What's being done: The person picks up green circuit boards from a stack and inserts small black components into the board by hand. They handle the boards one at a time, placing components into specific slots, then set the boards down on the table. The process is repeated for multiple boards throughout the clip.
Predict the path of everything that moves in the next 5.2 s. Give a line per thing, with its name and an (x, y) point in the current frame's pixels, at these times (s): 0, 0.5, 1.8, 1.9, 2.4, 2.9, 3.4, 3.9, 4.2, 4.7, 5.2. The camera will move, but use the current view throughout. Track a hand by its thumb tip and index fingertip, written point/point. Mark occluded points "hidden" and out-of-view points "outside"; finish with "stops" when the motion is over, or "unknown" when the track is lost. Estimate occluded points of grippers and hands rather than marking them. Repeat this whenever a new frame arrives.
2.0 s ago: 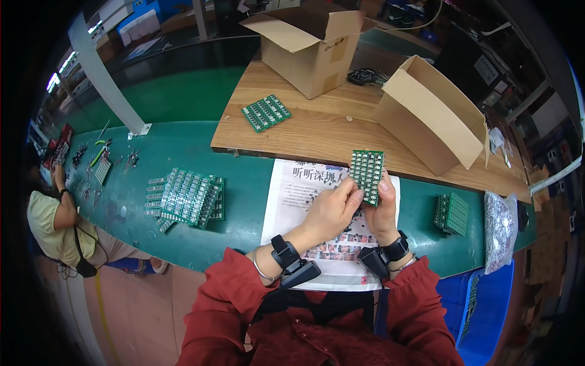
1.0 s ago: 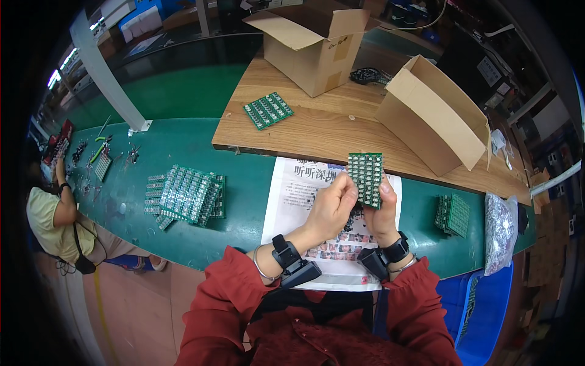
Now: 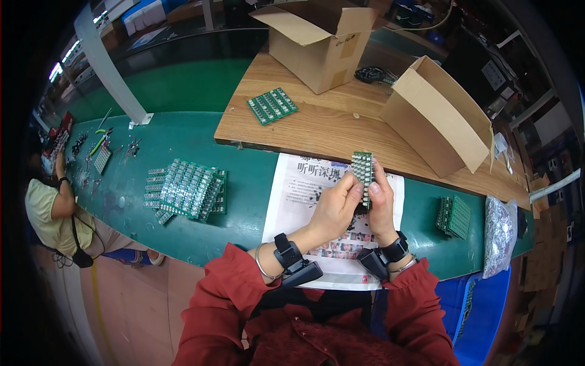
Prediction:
green circuit board: (362, 178) (369, 175) (356, 187) (355, 189) (358, 181) (344, 182) (346, 188) (348, 193) (343, 191) (340, 190) (332, 182)
left hand: (361, 184)/(358, 193) (361, 189)/(360, 193) (343, 168)/(345, 172) (343, 168)/(346, 172) (336, 163)/(335, 155) (332, 170)/(339, 146) (333, 181)/(351, 158) (342, 198)/(351, 166) (334, 181)/(351, 162) (331, 180)/(345, 160) (312, 156)/(341, 153)
right hand: (372, 184)/(367, 155) (386, 177)/(363, 164) (366, 190)/(352, 166) (361, 192)/(351, 164) (371, 185)/(361, 159) (335, 207)/(354, 159) (367, 179)/(374, 166) (364, 181)/(370, 162) (363, 183)/(371, 161) (358, 184)/(365, 157) (354, 188)/(361, 158)

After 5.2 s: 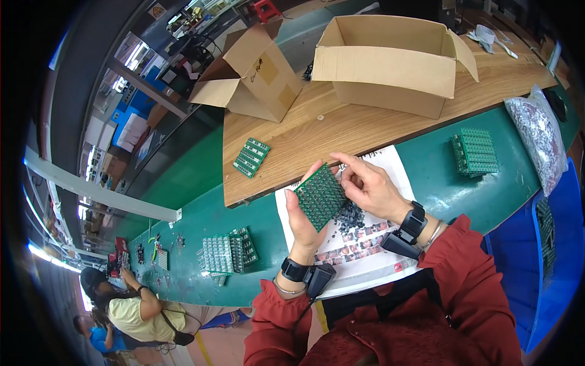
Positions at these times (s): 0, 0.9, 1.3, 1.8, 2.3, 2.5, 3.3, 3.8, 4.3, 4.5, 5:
left hand: (283, 189)/(319, 163) (288, 188)/(324, 165) (274, 187)/(313, 163) (280, 188)/(313, 166) (277, 196)/(312, 171) (273, 195)/(309, 169) (285, 198)/(317, 170) (288, 197)/(318, 169) (291, 197)/(319, 171) (299, 199)/(320, 172) (287, 195)/(316, 169)
right hand: (348, 186)/(335, 158) (346, 187)/(332, 159) (346, 190)/(334, 160) (351, 194)/(332, 161) (350, 199)/(333, 166) (348, 200)/(332, 170) (347, 199)/(327, 173) (350, 200)/(324, 179) (346, 194)/(325, 169) (348, 193)/(323, 173) (349, 193)/(330, 162)

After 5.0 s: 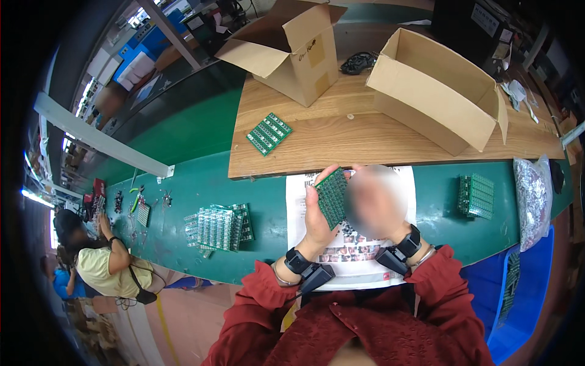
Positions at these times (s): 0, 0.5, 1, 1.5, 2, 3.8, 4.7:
green circuit board: (332, 198) (340, 201) (346, 204) (344, 207) (350, 209) (334, 201) (333, 200)
left hand: (303, 185)/(335, 166) (316, 192)/(341, 173) (329, 198)/(347, 176) (325, 193)/(354, 177) (341, 206)/(353, 180) (305, 179)/(342, 170) (306, 186)/(336, 168)

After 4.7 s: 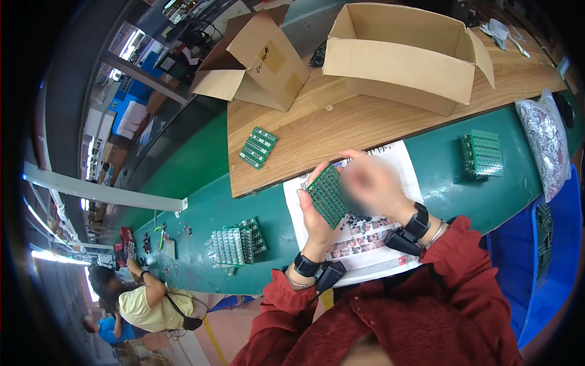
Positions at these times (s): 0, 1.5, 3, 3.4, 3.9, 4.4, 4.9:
green circuit board: (328, 196) (326, 195) (312, 192) (314, 192) stops
left hand: (296, 190)/(326, 163) (297, 199)/(320, 163) (273, 194)/(303, 160) (274, 194)/(304, 161) (286, 201)/(307, 164) (283, 195)/(305, 163) (284, 194)/(311, 163)
right hand: (349, 182)/(342, 154) (343, 189)/(336, 162) (343, 194)/(331, 165) (342, 193)/(331, 167) (341, 196)/(329, 171) (341, 194)/(331, 167) (343, 190)/(337, 157)

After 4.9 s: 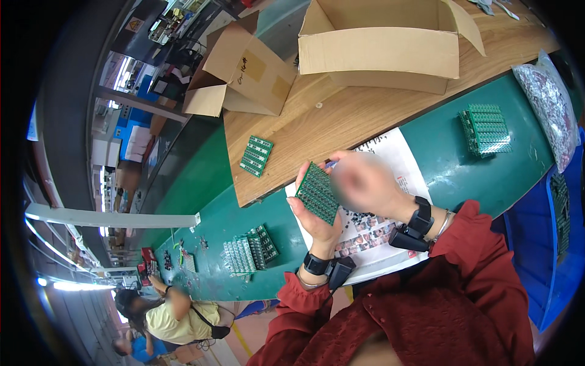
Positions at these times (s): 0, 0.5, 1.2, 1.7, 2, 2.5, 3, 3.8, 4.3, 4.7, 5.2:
green circuit board: (318, 193) (328, 198) (327, 196) (336, 199) (333, 197) (339, 196) (340, 195) (332, 196) (329, 194) stops
left hand: (284, 199)/(308, 163) (298, 206)/(318, 167) (298, 202)/(317, 165) (316, 207)/(324, 166) (313, 203)/(325, 164) (328, 211)/(326, 166) (341, 212)/(332, 165) (312, 204)/(323, 164) (304, 200)/(324, 161) (310, 203)/(325, 164) (304, 202)/(320, 163)
right hand: (343, 186)/(331, 155) (342, 187)/(324, 164) (345, 187)/(323, 163) (344, 183)/(325, 161) (343, 180)/(330, 148) (345, 178)/(334, 144) (349, 175)/(329, 154) (345, 179)/(326, 156) (340, 188)/(325, 152) (341, 186)/(328, 163) (342, 186)/(329, 158)

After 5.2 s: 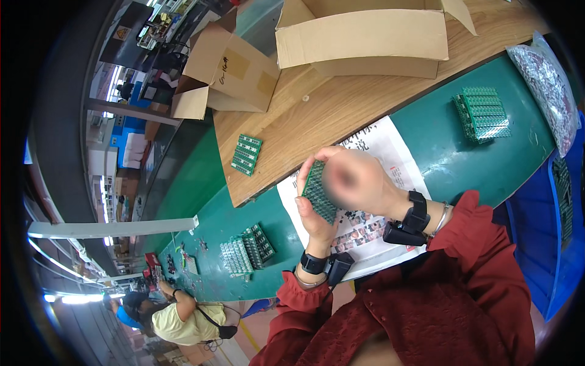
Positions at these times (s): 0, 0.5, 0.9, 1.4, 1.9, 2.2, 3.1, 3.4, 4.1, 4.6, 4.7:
green circuit board: (319, 191) (312, 187) (312, 188) (308, 187) (306, 186) (306, 188) (304, 188) (299, 187) (304, 185) stops
left hand: (294, 199)/(310, 157) (281, 201)/(303, 157) (279, 200)/(303, 157) (272, 198)/(298, 156) (268, 198)/(292, 157) (268, 200)/(293, 157) (266, 200)/(291, 157) (262, 195)/(286, 157) (269, 196)/(288, 158) (280, 197)/(294, 157) (281, 196)/(296, 156)
right hand: (333, 180)/(318, 152) (330, 182)/(316, 150) (331, 185)/(318, 155) (329, 184)/(317, 157) (329, 186)/(319, 164) (329, 191)/(314, 166) (328, 189)/(315, 169) (327, 189)/(315, 166) (329, 188)/(316, 162) (330, 186)/(316, 166) (329, 184)/(315, 159)

